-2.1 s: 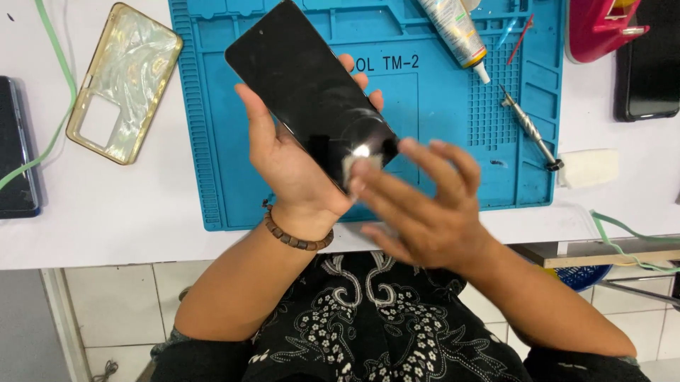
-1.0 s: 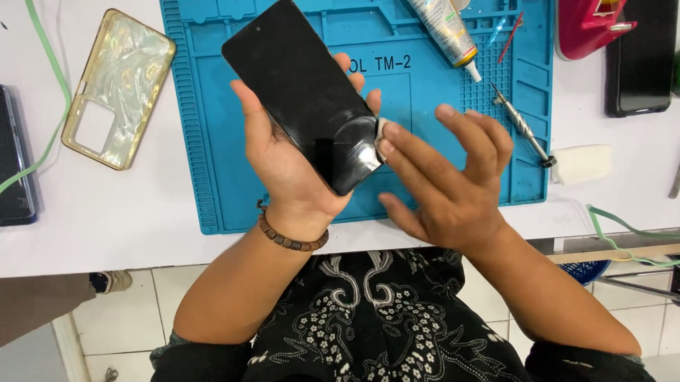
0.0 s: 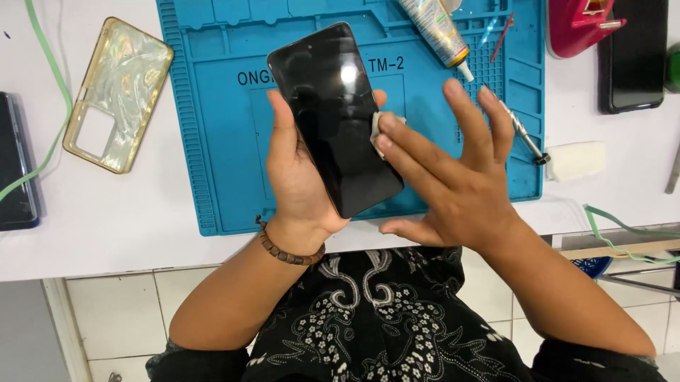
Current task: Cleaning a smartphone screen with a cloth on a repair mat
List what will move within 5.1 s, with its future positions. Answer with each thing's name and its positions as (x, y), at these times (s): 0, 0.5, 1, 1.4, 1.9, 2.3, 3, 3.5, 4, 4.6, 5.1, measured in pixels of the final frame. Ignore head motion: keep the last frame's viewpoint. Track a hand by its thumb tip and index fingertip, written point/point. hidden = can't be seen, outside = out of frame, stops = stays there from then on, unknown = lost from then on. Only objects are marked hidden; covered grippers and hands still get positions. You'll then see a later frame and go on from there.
black smartphone with silver edge: (335, 119) (360, 161) (348, 152) (359, 155) (363, 158) (363, 155) (351, 149) (358, 151) (370, 140) (339, 139) (347, 147)
small grey wiping cloth: (381, 132) (370, 186) (369, 224) (392, 221) (407, 230) (394, 259) (400, 225) (390, 222) (359, 225) (394, 209) (394, 195)
left hand: (271, 98)/(362, 84) (307, 116)/(394, 137) (295, 108)/(390, 126) (304, 108)/(401, 136) (310, 112)/(406, 139) (308, 107)/(408, 126) (290, 107)/(389, 118) (302, 107)/(399, 127) (309, 104)/(407, 124) (273, 108)/(384, 123) (283, 115)/(387, 124)
right hand: (374, 251)/(369, 157) (390, 286)/(361, 201) (395, 297)/(368, 231) (398, 238)/(385, 235) (413, 232)/(402, 241) (402, 262)/(395, 268) (412, 232)/(399, 232) (411, 235)/(387, 233) (390, 259)/(358, 236) (407, 215)/(395, 218) (417, 220)/(395, 200)

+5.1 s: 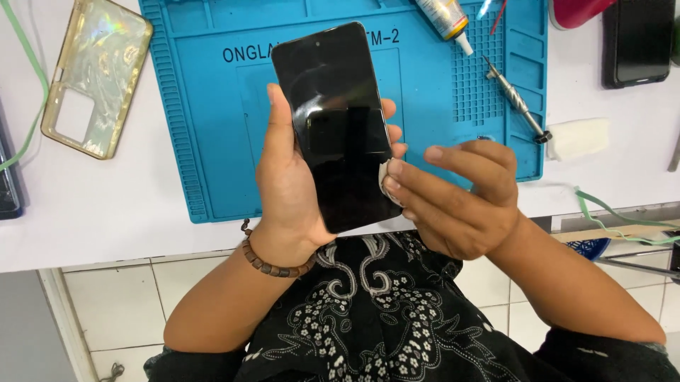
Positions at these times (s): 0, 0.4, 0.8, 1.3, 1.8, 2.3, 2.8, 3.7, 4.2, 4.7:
black smartphone with silver edge: (338, 127) (338, 128) (339, 125) (325, 129) (336, 146) (360, 178) (366, 184) (353, 144) (352, 134) (328, 126)
small grey wiping cloth: (388, 179) (389, 186) (355, 220) (365, 174) (369, 187) (397, 114) (395, 115) outside outside outside
left hand: (269, 94)/(379, 102) (272, 89)/(381, 99) (268, 95)/(375, 96) (257, 107)/(359, 98) (271, 127)/(374, 117) (305, 149)/(386, 139) (315, 149)/(380, 134) (294, 123)/(378, 105) (301, 114)/(362, 84) (276, 111)/(334, 80)
right hand: (412, 204)/(389, 185) (412, 211)/(387, 190) (378, 232)/(356, 223) (382, 221)/(356, 190) (382, 250)/(364, 191) (413, 231)/(392, 111) (412, 216)/(390, 108) outside unknown

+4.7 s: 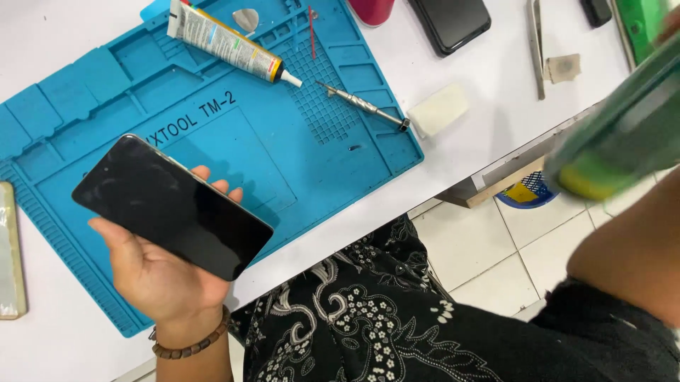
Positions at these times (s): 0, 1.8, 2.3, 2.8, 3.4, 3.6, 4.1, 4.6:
black smartphone with silver edge: (173, 206) (186, 213) (178, 206) (183, 202) (241, 223) (241, 225) (253, 209) (241, 214)
folded white tissue: (439, 110) (439, 110) (439, 110) (439, 110) (439, 110) (440, 109) (445, 104) (244, 183)
left hand: (96, 223)/(164, 161) (100, 234)/(182, 165) (69, 245)/(172, 162) (82, 282)/(150, 162) (112, 239)/(248, 174) (119, 248)/(246, 182) (143, 227)/(255, 165) (141, 232)/(245, 161)

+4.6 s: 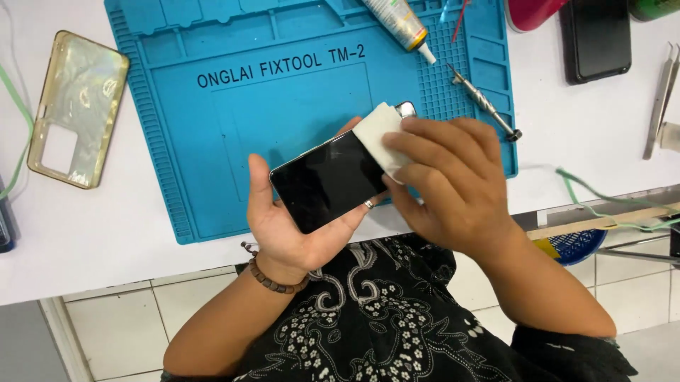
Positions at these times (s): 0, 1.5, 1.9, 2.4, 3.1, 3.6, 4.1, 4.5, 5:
black smartphone with silver edge: (342, 170) (337, 156) (349, 159) (343, 156) (337, 167) (335, 163) (336, 169) (334, 165) (331, 164)
folded white tissue: (385, 138) (379, 132) (319, 197) (308, 197) (393, 140) (319, 190) (367, 128) (301, 209) (308, 196)
left hand: (254, 154)/(357, 122) (246, 170)/(337, 108) (262, 171)/(338, 141) (256, 160)/(339, 122) (245, 182)/(342, 120) (249, 176)/(328, 119) (261, 188)/(326, 134) (217, 172)/(322, 127) (220, 167)/(320, 122)
right hand: (391, 172)/(404, 171) (354, 249)/(351, 151) (326, 292)/(304, 207) (318, 299)/(293, 212) (377, 233)/(374, 147) (322, 293)/(307, 199) (349, 253)/(343, 143) (316, 314)/(286, 222) (326, 234)/(293, 212)

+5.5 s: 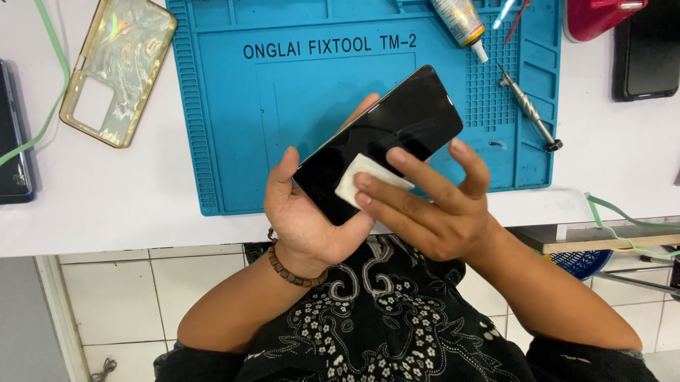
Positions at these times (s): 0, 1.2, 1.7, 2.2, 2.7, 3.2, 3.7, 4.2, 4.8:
black smartphone with silver edge: (378, 144) (376, 155) (382, 161) (376, 161) (395, 154) (390, 158) (384, 160) (377, 148) (367, 144)
folded white tissue: (370, 183) (439, 133) (524, 74) (468, 134) (358, 185) (368, 152) (443, 96) (371, 133) (330, 214)
left hand: (289, 149)/(365, 105) (300, 163)/(375, 109) (302, 163)/(380, 113) (301, 160)/(377, 115) (309, 145)/(387, 124) (307, 150)/(383, 120) (311, 158)/(384, 111) (307, 145)/(372, 107) (262, 140)/(359, 95)
right hand: (375, 205)/(359, 194) (435, 148)/(426, 147) (547, 117)/(522, 90) (486, 165)/(451, 150) (383, 225)/(358, 198) (378, 182)/(354, 161) (464, 116)/(434, 108) (385, 172)/(357, 149) (360, 243)/(325, 232)

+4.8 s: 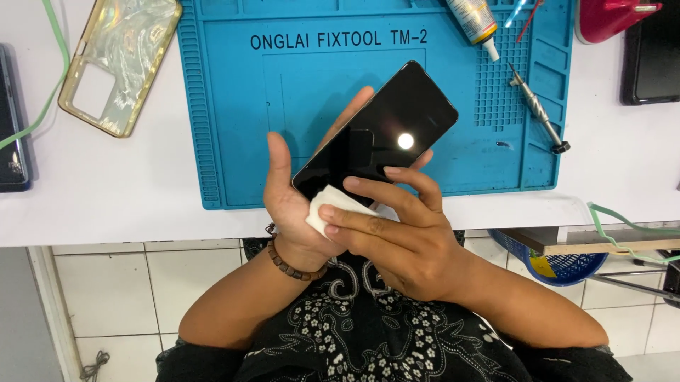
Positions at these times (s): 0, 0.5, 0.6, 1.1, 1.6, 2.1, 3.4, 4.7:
black smartphone with silver edge: (375, 141) (379, 139) (375, 137) (371, 131) (376, 144) (376, 137) (375, 160) (365, 170)
folded white tissue: (337, 211) (427, 108) (401, 130) (336, 222) (476, 98) (340, 229) (453, 117) hidden
left hand: (269, 134)/(368, 91) (288, 134)/(375, 85) (287, 132)/(370, 82) (272, 131)/(364, 79) (291, 153)/(371, 89) (293, 145)/(361, 86) (312, 170)/(371, 122) (267, 114)/(383, 122)
right hand: (367, 241)/(331, 230) (443, 141)/(416, 126) (416, 167)/(387, 150) (363, 257)/(327, 241) (506, 145)/(485, 118) (370, 262)/(332, 245) (469, 140)/(443, 127) (476, 216)/(592, 94)

